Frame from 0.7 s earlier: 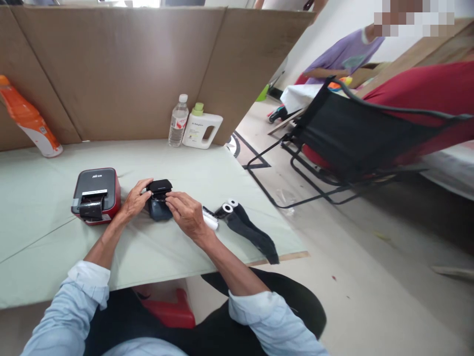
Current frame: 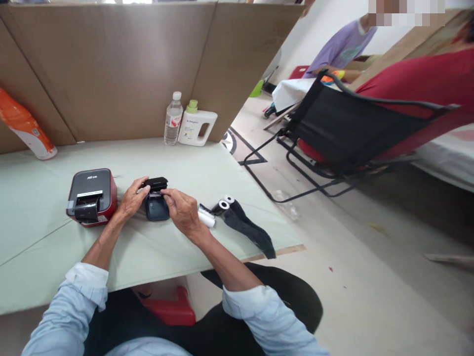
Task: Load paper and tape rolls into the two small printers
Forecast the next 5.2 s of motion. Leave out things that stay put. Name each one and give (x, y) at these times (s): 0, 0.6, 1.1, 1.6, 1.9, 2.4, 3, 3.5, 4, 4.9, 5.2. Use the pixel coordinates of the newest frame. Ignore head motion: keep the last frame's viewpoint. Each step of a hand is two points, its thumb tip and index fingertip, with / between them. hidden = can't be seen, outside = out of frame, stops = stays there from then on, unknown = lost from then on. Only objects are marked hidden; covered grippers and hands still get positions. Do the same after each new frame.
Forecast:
small blue-gray printer: (156, 200) (159, 199) (164, 197) (163, 198) (163, 198) (162, 198) (162, 198) (162, 198) (162, 199) (164, 191) (164, 191)
small glossy black ribbon roll: (157, 195) (182, 230) (194, 243) stops
white paper roll with dark end: (207, 217) (207, 217) (207, 217) (204, 213) (205, 213) (197, 215) (192, 218) (195, 218) (195, 218) (190, 210) (181, 213)
left hand: (149, 186)/(150, 178) (149, 187)/(151, 178) (151, 188)/(153, 178) (153, 194)/(154, 180) (153, 194)/(154, 180) (153, 194)/(154, 180) (152, 194)/(153, 180) (152, 195)/(154, 179) (153, 193)/(153, 179) (170, 203)/(171, 190) (180, 222)/(182, 212)
right hand: (166, 196)/(158, 194) (196, 237)/(188, 233) (210, 237)/(206, 224) (204, 219)/(202, 216) (205, 216)/(201, 215) (205, 217)/(199, 210) (195, 225)/(195, 217) (195, 222)/(203, 223) (196, 219)/(201, 225) (196, 205)/(195, 222) (188, 207)/(185, 220)

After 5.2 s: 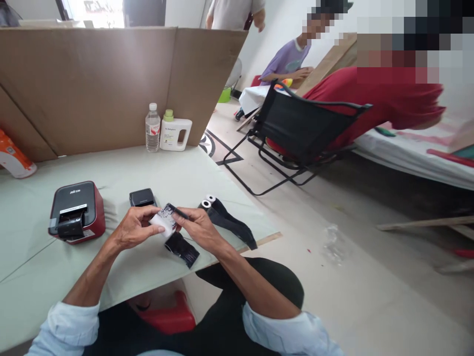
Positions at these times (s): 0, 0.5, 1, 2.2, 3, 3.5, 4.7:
small blue-gray printer: (142, 200) (142, 200) (146, 208) (142, 210) (141, 210) (141, 210) (147, 210)
white paper roll with dark end: (166, 220) (167, 221) (178, 212) (143, 203) (145, 206) hidden hidden
left hand: (166, 228)/(168, 219) (168, 227)/(165, 216) (139, 206)/(141, 192) (137, 196)/(141, 188) (137, 201)/(139, 190) (137, 206)/(142, 194) (138, 203)/(142, 195)
right hand: (171, 213)/(171, 226) (167, 225)/(171, 231) (178, 211)/(182, 218) (154, 203)/(144, 203) (151, 219)/(144, 214) (150, 214)/(145, 210) (153, 202)/(145, 193)

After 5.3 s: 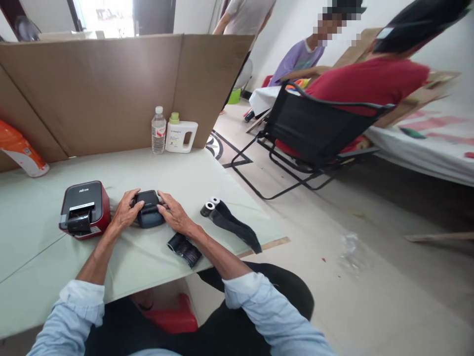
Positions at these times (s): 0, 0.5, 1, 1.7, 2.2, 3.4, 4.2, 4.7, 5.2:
small blue-gray printer: (149, 209) (149, 208) (146, 201) (154, 198) (153, 197) (153, 196) (149, 193) (151, 200) (153, 196)
small glossy black ribbon roll: (184, 249) (184, 249) (184, 249) (184, 249) (184, 249) (177, 209) (173, 204) (172, 210) (175, 203)
left hand: (142, 202)/(142, 190) (144, 228)/(143, 192) (144, 219)/(139, 187) (153, 217)/(148, 186) (153, 214)/(147, 183) (153, 213)/(149, 182) (151, 210)/(144, 179) (149, 222)/(146, 194) (151, 215)/(143, 186)
right hand: (158, 206)/(154, 190) (155, 224)/(153, 195) (151, 217)/(150, 187) (158, 215)/(157, 187) (160, 212)/(160, 187) (182, 205)/(182, 200) (186, 203)/(182, 194) (173, 212)/(168, 203) (170, 208)/(170, 199)

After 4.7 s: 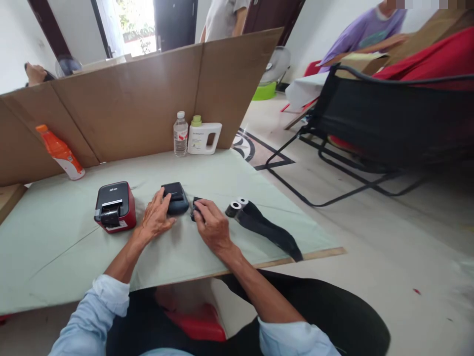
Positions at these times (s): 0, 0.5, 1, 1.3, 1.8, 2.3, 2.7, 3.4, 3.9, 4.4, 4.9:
small blue-gray printer: (175, 199) (176, 195) (182, 194) (180, 191) (180, 191) (180, 191) (180, 196) (182, 206) stops
red and black label printer: (115, 207) (115, 207) (115, 207) (115, 207) (115, 207) (115, 207) (115, 207) (115, 207) (115, 207) (119, 206) (145, 212)
small glossy black ribbon roll: (196, 209) (199, 203) (204, 208) (212, 212) stops
left hand: (173, 220)/(170, 193) (175, 213)/(166, 186) (185, 211)/(171, 187) (186, 223)/(174, 201) (207, 253)/(205, 231) (221, 279)/(229, 254) (179, 210)/(173, 192) (183, 221)/(182, 199) (111, 224)/(79, 203) (124, 226)/(110, 206) (147, 234)/(132, 210)
right hand: (196, 210)/(191, 201) (194, 207)/(194, 199) (200, 212)/(201, 202) (226, 229)/(223, 216) (308, 222)/(313, 224) (325, 224)/(317, 227) (325, 224)/(319, 229) (326, 228)/(320, 232) (206, 209)/(206, 195) (122, 231)/(124, 205) (151, 234)/(153, 212)

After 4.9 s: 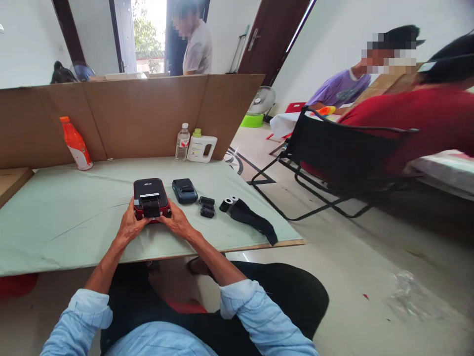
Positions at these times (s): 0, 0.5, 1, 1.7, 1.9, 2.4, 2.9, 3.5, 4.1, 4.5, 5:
red and black label printer: (151, 198) (152, 199) (151, 199) (152, 200) (152, 200) (152, 198) (149, 195) (154, 186) stops
black tape roll with loose tail: (151, 208) (151, 208) (151, 208) (151, 208) (151, 208) (151, 208) (150, 205) (150, 187) (174, 181) (221, 178) (252, 180)
left hand: (152, 215)/(140, 195) (140, 216)/(140, 200) (140, 214)/(139, 202) (141, 213)/(140, 205) (140, 213)/(140, 205) (135, 192)/(139, 184) (134, 186)/(138, 175) (140, 193)/(140, 185) (166, 195)/(166, 181) (210, 196)/(211, 191) (239, 177)/(248, 178)
right hand: (156, 215)/(158, 199) (154, 220)/(162, 193) (154, 221)/(161, 195) (153, 219)/(161, 195) (154, 220)/(161, 196) (154, 218)/(163, 193) (156, 206)/(149, 197) (156, 177)/(155, 183) (184, 168)/(182, 176) (250, 162)/(239, 168) (288, 199)/(283, 201)

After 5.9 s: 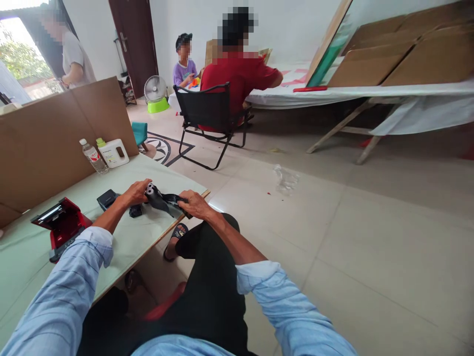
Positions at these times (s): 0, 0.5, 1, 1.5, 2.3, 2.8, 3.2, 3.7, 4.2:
red and black label printer: (64, 227) (64, 227) (64, 227) (64, 227) (64, 227) (64, 227) (72, 245) (65, 256) (66, 254)
black tape roll with loose tail: (148, 196) (141, 197) (121, 213) (74, 223) (76, 239) (78, 250) (78, 254) (78, 259) (73, 249)
left hand: (145, 200)/(154, 184) (138, 200)/(144, 197) (118, 214)/(126, 211) (66, 241)/(76, 234) (70, 248)/(76, 246) unknown
right hand: (180, 202)/(181, 206) (177, 202)/(175, 191) (141, 225)/(136, 210) (79, 225)/(89, 231) (81, 235)/(74, 241) (79, 245)/(72, 250) (85, 250)/(71, 255) (87, 260)/(73, 263) (90, 261)/(79, 234)

